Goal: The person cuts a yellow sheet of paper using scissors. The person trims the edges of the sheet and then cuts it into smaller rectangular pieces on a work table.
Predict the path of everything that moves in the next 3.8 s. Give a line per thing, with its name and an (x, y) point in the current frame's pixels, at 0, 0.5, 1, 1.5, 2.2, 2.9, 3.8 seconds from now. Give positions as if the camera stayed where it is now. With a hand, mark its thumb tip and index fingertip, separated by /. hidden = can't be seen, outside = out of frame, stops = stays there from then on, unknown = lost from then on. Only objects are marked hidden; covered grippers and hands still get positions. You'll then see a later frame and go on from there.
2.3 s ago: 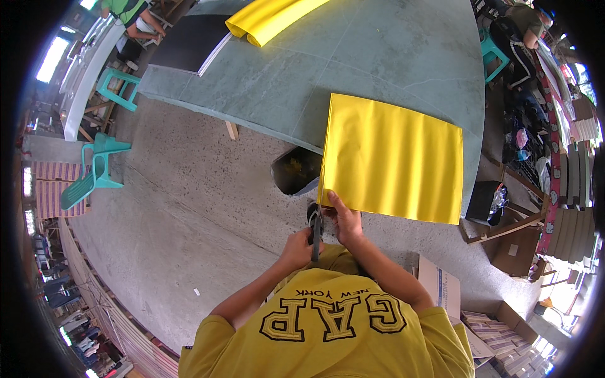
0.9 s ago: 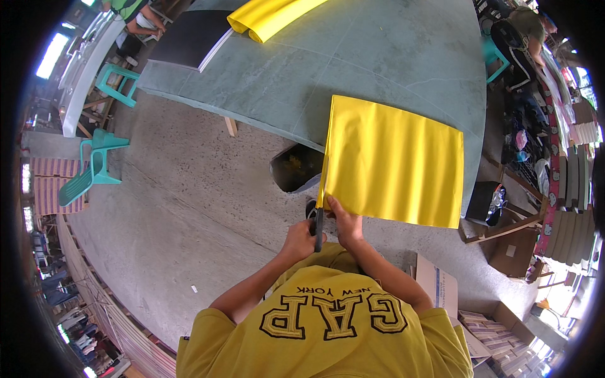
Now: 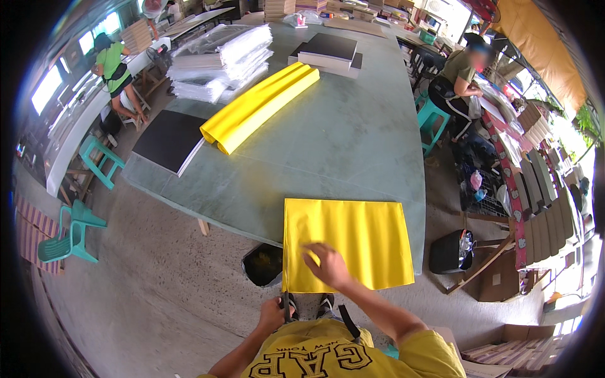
grey-handled scissors: (285, 301) (288, 291) (288, 289) (287, 288) (289, 290) (288, 295) (289, 296)
right hand: (301, 262)/(302, 249) (293, 243)/(296, 222) (296, 243)/(296, 222) (295, 243)/(296, 222) (309, 215)/(313, 192) (306, 215)/(306, 207) (305, 219)/(303, 213)

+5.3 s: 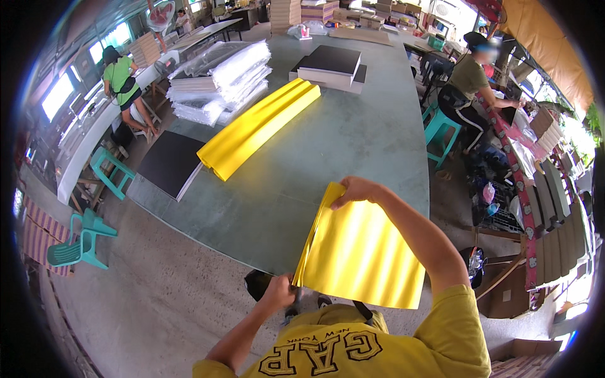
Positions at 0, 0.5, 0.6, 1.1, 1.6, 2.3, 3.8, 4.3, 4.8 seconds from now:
folded yellow paper sheet: (364, 249) (371, 236) (372, 233) (375, 228) (374, 230) (375, 230) (373, 238) stops
grey-handled scissors: (294, 281) (305, 266) (307, 263) (308, 260) (311, 256) (314, 251) (317, 246) stops
left hand: (302, 290)/(295, 284) (306, 272)/(299, 266) (308, 270)/(301, 264) (310, 270)/(299, 263) (309, 269)/(303, 260) (313, 263)/(305, 256) (317, 259)/(310, 249) (317, 258)/(310, 254) (317, 258)/(308, 254)
right hand: (332, 211)/(331, 201) (343, 197)/(342, 190) (345, 195)/(344, 188) (347, 191)/(347, 187) (346, 194)/(345, 189) (345, 194)/(343, 189) (340, 202)/(339, 197) (340, 202)/(339, 198) (337, 196)/(338, 195)

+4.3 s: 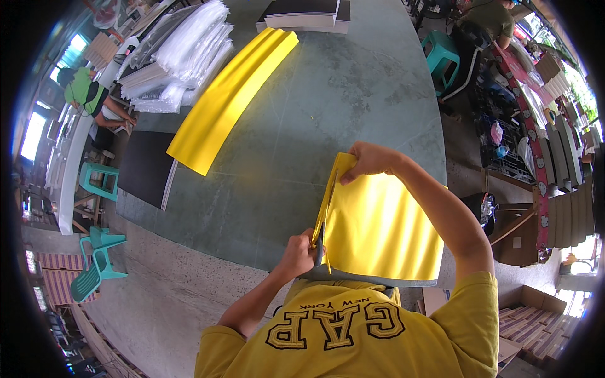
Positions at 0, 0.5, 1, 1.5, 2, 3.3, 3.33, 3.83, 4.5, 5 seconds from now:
grey-handled scissors: (321, 232) (321, 232) (323, 232) (323, 230) (322, 229) (317, 205) (315, 203) (308, 210) (270, 250) (316, 207)
thin yellow paper strips: hidden hidden hidden hidden hidden (312, 200) (309, 198) (303, 217) (257, 266) (285, 255)
left hand: (324, 247)/(315, 243) (324, 247)/(314, 243) (324, 244)/(318, 240) (326, 243)/(316, 240) (326, 242)/(317, 239) (316, 225)/(310, 220) (313, 223)/(307, 219) (302, 235)/(299, 230) (259, 300)/(264, 297) (284, 275)/(287, 275)
right hand: (341, 186)/(339, 177) (337, 177)/(338, 172) (336, 182)/(337, 178) (333, 185)/(334, 182) (329, 190)/(330, 186) (323, 192)/(323, 182) (323, 191)/(323, 178) (289, 195)/(288, 204) (260, 228)/(260, 245) (324, 184)/(307, 200)

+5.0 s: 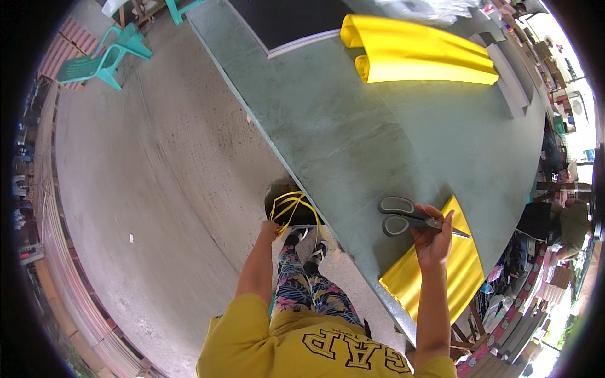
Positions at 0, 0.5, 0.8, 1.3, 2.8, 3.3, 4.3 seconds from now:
folded yellow paper sheet: (439, 267) (439, 267) (439, 267) (440, 269) (444, 291) (454, 290) (453, 288)
grey-handled scissors: (423, 220) (417, 235) (377, 248) (302, 215) (341, 313) (373, 342) (375, 336)
left hand: (273, 224)/(274, 226) (256, 200)/(254, 197) (337, 260)/(342, 247) (296, 248)/(292, 242) (319, 340)/(321, 335) (332, 367)/(345, 368) (337, 359)/(348, 361)
right hand: (450, 211)/(423, 207) (443, 217)/(409, 218) (401, 233)/(371, 234) (378, 290)/(419, 266) (395, 321)/(385, 311) (425, 304)/(416, 288) (428, 302)/(418, 283)

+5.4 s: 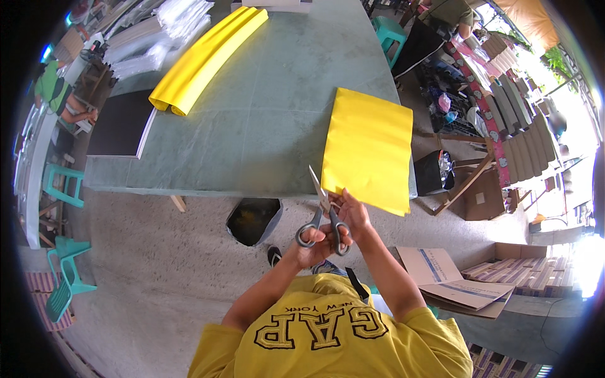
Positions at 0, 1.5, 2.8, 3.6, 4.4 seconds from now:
folded yellow paper sheet: (369, 149) (325, 142) (308, 130) stops
grey-handled scissors: (326, 208) (300, 223) (290, 217) stops
left hand: (320, 239)/(343, 234) (306, 261)/(321, 245) (299, 253)/(310, 241) (288, 257)/(302, 248) (291, 253)/(298, 250)
right hand: (344, 189)/(327, 191) (291, 172)/(298, 147) (280, 181)/(282, 155) (283, 173)/(285, 152) (283, 173)/(285, 151)

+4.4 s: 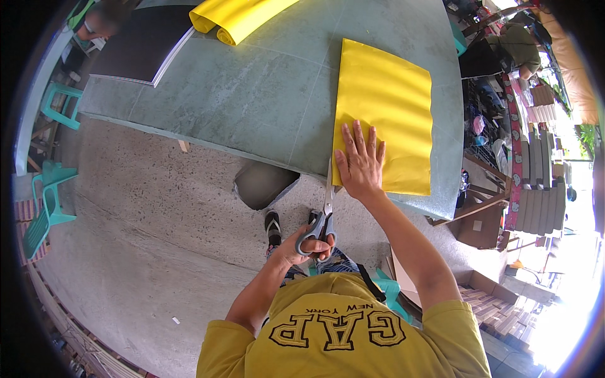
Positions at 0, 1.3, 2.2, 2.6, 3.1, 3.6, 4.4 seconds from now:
folded yellow paper sheet: (385, 115) (378, 133) (378, 132) (379, 132) (379, 134) (379, 136) (374, 153)
grey-handled scissors: (327, 208) (327, 223) (330, 218) (327, 204) (327, 200) (327, 200) (324, 212)
left hand: (325, 248)/(329, 243) (330, 263)/(331, 260) (333, 253)/(339, 248) (335, 242)/(341, 236) (332, 236)/(335, 235) (334, 236)/(335, 235) (335, 250)/(338, 246)

